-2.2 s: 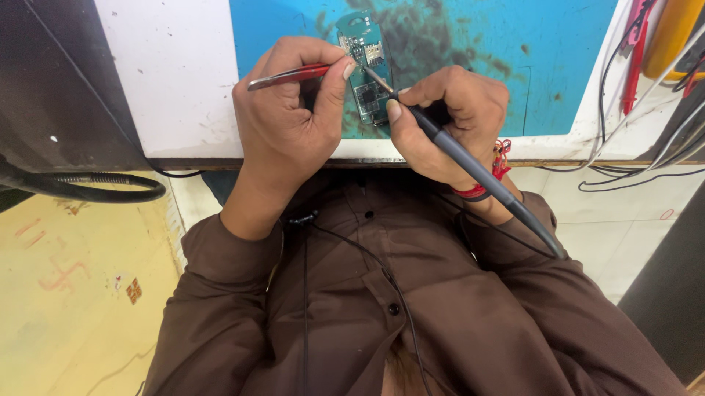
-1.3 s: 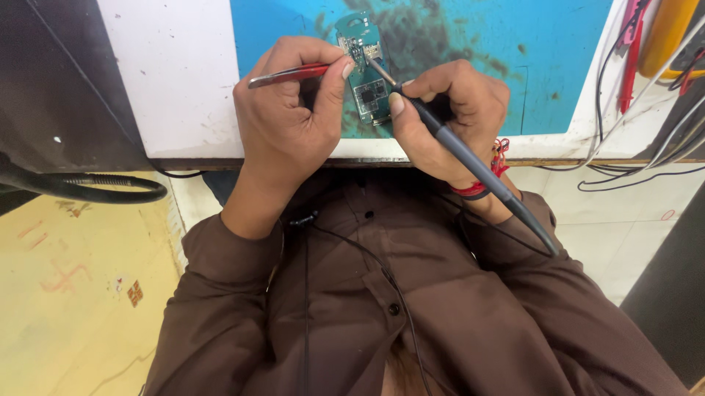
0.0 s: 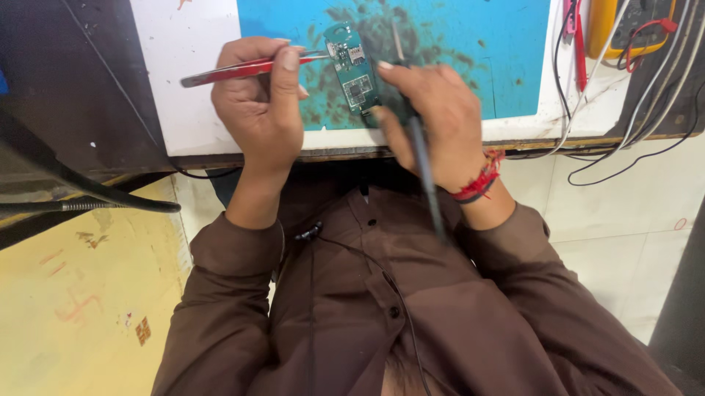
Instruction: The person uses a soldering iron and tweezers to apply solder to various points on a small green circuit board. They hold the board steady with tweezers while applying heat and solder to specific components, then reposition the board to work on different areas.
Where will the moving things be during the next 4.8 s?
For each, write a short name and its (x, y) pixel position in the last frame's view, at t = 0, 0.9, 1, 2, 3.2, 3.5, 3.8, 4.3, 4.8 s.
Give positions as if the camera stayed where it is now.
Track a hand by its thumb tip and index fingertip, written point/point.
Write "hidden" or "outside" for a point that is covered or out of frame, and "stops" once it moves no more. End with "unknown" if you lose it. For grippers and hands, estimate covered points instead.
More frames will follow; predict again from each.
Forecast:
grey and black soldering iron: (416, 132) (384, 102) (384, 99) (378, 101) (436, 132) stops
red tweezers: (253, 68) (239, 72) (238, 71) (236, 74) (287, 74) stops
left hand: (293, 34)/(284, 28) (275, 31)/(266, 26) (275, 31)/(265, 25) (281, 20)/(265, 12) (324, 61)/(314, 61) stops
right hand: (381, 105)/(383, 66) (356, 109)/(357, 40) (352, 109)/(358, 40) (341, 90)/(356, 38) (383, 98)/(398, 90) stops

